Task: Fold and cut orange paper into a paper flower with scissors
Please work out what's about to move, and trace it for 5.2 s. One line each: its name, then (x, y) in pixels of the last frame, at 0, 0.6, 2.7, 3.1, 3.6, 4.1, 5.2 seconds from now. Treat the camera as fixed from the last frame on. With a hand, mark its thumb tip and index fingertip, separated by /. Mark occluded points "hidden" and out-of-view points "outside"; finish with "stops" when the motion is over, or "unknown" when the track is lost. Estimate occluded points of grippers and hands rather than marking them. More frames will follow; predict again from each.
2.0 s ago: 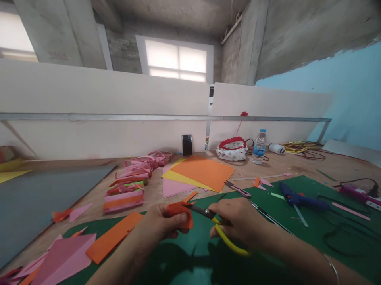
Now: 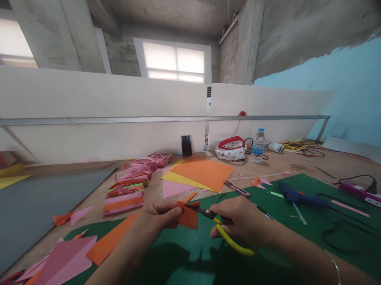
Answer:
small folded orange paper: (188, 215) (191, 218) (197, 221) (200, 224) (184, 208) stops
scissors with yellow and red handles: (218, 222) (216, 224) (218, 210) (217, 210) (215, 216) (213, 221) (213, 223)
right hand: (208, 240)/(216, 224) (208, 245)/(217, 228) (207, 226)/(204, 205) (210, 228)/(203, 207) (202, 230)/(200, 210) (200, 238)/(201, 220) (199, 235)/(212, 228)

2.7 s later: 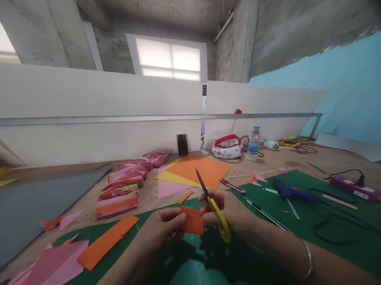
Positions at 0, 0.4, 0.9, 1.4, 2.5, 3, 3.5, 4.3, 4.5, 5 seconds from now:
small folded orange paper: (192, 220) (195, 224) (179, 208) (175, 206) (177, 208) (176, 206) (178, 210) stops
scissors with yellow and red handles: (214, 208) (212, 209) (210, 215) (208, 220) (208, 222) stops
right hand: (202, 225)/(200, 204) (205, 227)/(199, 206) (197, 230)/(195, 210) (195, 238)/(196, 219) (194, 234)/(207, 227) (197, 240)/(203, 221) (192, 241)/(203, 224) (194, 235)/(207, 224) (194, 237)/(207, 223) (195, 237)/(205, 222)

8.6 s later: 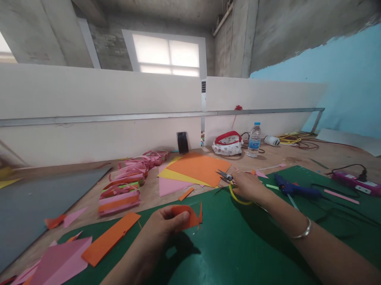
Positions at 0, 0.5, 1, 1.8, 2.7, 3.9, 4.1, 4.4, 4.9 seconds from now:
small folded orange paper: (186, 216) (182, 209) (177, 203) (184, 203) (187, 209) (190, 222) (189, 220) (189, 214) (189, 217)
scissors with yellow and red handles: (235, 186) (242, 190) stops

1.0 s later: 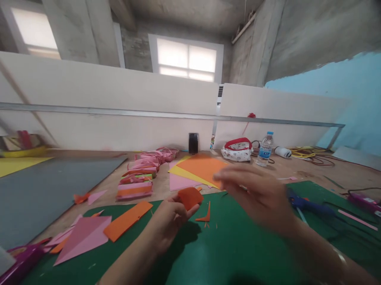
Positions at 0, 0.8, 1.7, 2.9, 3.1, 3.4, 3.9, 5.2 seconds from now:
small folded orange paper: (190, 198) (197, 199) (200, 205) (202, 218) (200, 216) (200, 211) stops
left hand: (190, 216)/(193, 194) (194, 195)/(201, 187) (190, 186)/(197, 188) (208, 210)/(193, 185) (203, 211)/(194, 189) (201, 211)/(199, 195) unknown
right hand: (222, 188)/(208, 178) (203, 193)/(200, 196) (214, 209)/(199, 193) unknown

